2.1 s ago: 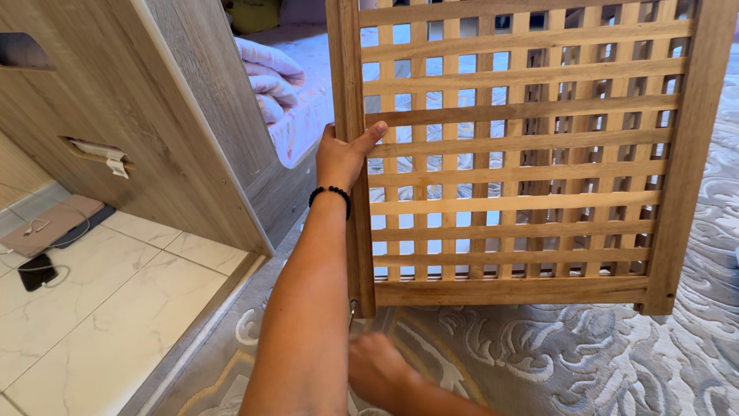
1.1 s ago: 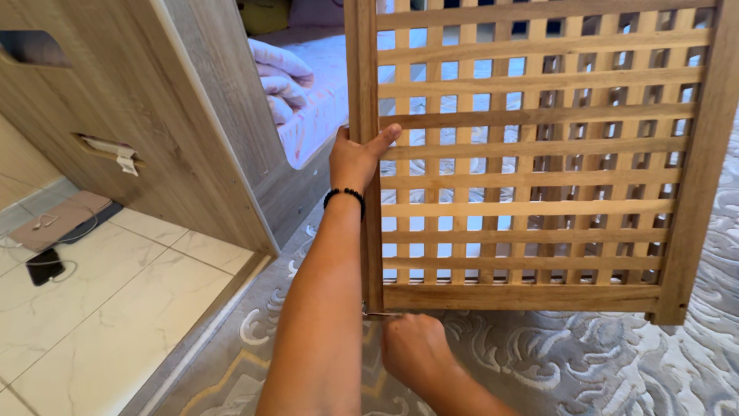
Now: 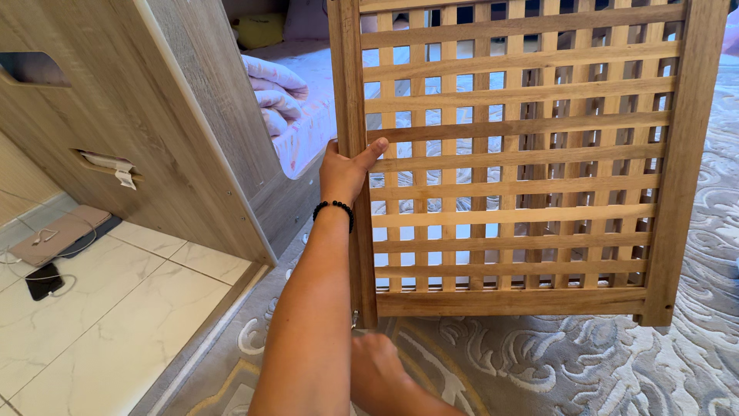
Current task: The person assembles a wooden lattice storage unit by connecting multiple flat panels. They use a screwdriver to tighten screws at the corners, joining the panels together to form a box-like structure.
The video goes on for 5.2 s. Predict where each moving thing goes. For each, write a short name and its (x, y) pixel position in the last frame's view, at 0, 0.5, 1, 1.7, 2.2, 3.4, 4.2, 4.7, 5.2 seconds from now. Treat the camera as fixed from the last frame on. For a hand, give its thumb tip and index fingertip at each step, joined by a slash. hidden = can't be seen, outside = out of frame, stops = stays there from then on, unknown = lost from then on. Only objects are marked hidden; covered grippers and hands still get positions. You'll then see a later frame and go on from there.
wooden lattice panel with handwriting: (522, 148) (523, 150) (521, 152) (523, 153) (522, 152) (519, 149) (519, 152) (486, 182) (452, 190)
metal hex key: (356, 325) (355, 323) (360, 318) (366, 312) (357, 326) (362, 318) (587, 401) outside outside
long metal screw: (354, 314) (355, 314) (355, 318) (356, 320) (357, 318) (356, 318) (554, 395) outside outside
left hand: (386, 144)/(355, 139) (387, 146)/(357, 140) (384, 146)/(357, 142) (387, 145)/(355, 140) (387, 145)/(355, 139) (385, 145)/(355, 139) (385, 148)/(353, 143) (381, 159)/(357, 158) (366, 160)/(353, 160)
right hand: (355, 365)/(346, 333) (375, 358)/(359, 324) (388, 360)/(384, 345) (358, 368)/(362, 368) (356, 362)/(361, 356) (353, 327)/(362, 321) (384, 361)/(381, 348) outside outside

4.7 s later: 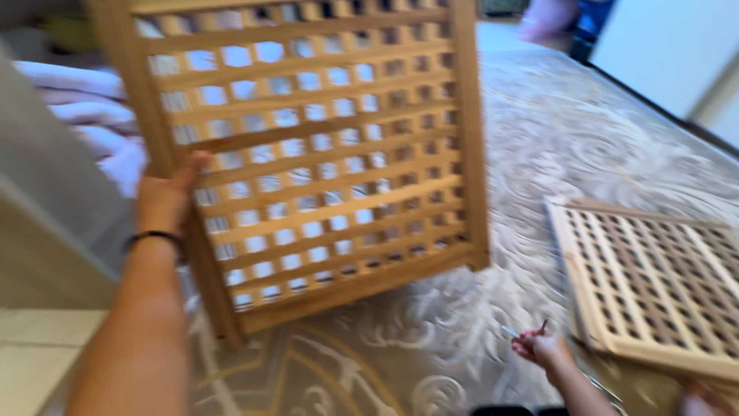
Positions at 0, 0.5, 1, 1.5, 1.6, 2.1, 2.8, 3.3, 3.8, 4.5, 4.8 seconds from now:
wooden lattice panel with handwriting: (329, 162) (307, 174) (303, 167) (330, 190) (336, 205) (351, 272) (352, 293) (357, 302) (358, 312) (419, 339) (517, 314)
wooden lattice panel: hidden hidden hidden hidden hidden (170, 171) (131, 154) (134, 161) (138, 158) (147, 178) (174, 256)
wooden lattice panel: hidden hidden hidden hidden hidden (447, 98) (466, 51) stops
brown fibreboard base panel: hidden hidden hidden hidden hidden (335, 283) (305, 293) stops
metal hex key: (543, 328) (573, 347) (606, 367) (509, 177) (505, 169) hidden hidden (281, 146) (266, 161) (320, 148) (449, 72)
long metal screw: (510, 333) (574, 385) hidden hidden hidden hidden hidden hidden hidden hidden hidden
left hand: (207, 158)/(184, 160) (198, 161)/(188, 163) (197, 165)/(157, 168) (216, 202)/(179, 213) (222, 221)/(183, 228) (239, 307)/(203, 307) (60, 151)/(108, 146) (126, 180)/(145, 148) (131, 176)/(146, 145) (129, 180)/(148, 152) (139, 185)/(141, 163)
right hand: (520, 335)/(518, 335) (590, 375)/(579, 374) (586, 373)/(595, 375) (503, 187)/(494, 195) (493, 177)/(484, 187) (500, 236)/(492, 242) (378, 209)/(397, 159) (271, 187)/(308, 159) (259, 191)/(308, 177) (307, 177)/(363, 164) (439, 112)/(483, 103)

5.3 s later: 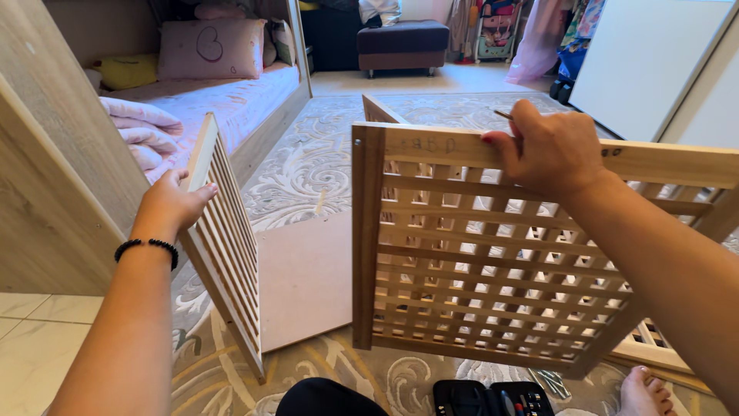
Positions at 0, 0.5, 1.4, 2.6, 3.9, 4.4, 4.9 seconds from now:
wooden lattice panel with handwriting: (525, 260) (567, 269) (558, 246) (705, 216) (631, 245) (635, 252) (630, 261)
wooden lattice panel: (225, 243) (232, 245) (263, 190) stops
metal hex key: (503, 114) (555, 120) (551, 128) outside hidden (609, 314) (596, 319)
left hand: (215, 188)/(183, 172) (231, 200)/(196, 181) (356, 146)/(347, 105) (511, 231)/(487, 218) (551, 225)/(561, 225) (543, 245)/(542, 247) (534, 289)/(525, 289)
right hand: (487, 134)/(521, 133) (531, 140)/(572, 144) (530, 144)/(561, 147) outside (660, 315)/(661, 305) (622, 318)/(620, 309) (604, 344)/(603, 322)

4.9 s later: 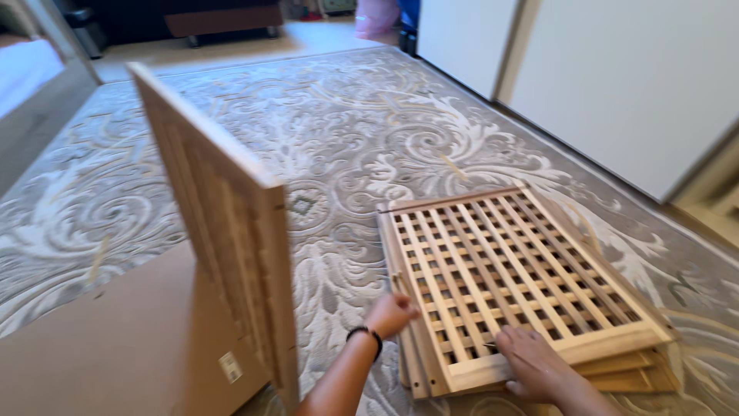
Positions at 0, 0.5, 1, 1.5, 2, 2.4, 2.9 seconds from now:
wooden lattice panel with handwriting: (514, 277) (479, 297) stops
wooden lattice panel: (225, 243) (225, 243) (225, 243) (250, 251) (232, 258) (241, 249) (358, 233)
metal hex key: (490, 343) (383, 395) hidden hidden hidden hidden hidden
left hand: (418, 314)/(408, 312) outside/(287, 409) unknown
right hand: (503, 377)/(497, 346) (387, 409)/(391, 392) (315, 343)/(334, 305) (273, 300)/(277, 283) (241, 308)/(254, 289) (267, 288)/(286, 281) (399, 261)/(406, 250)

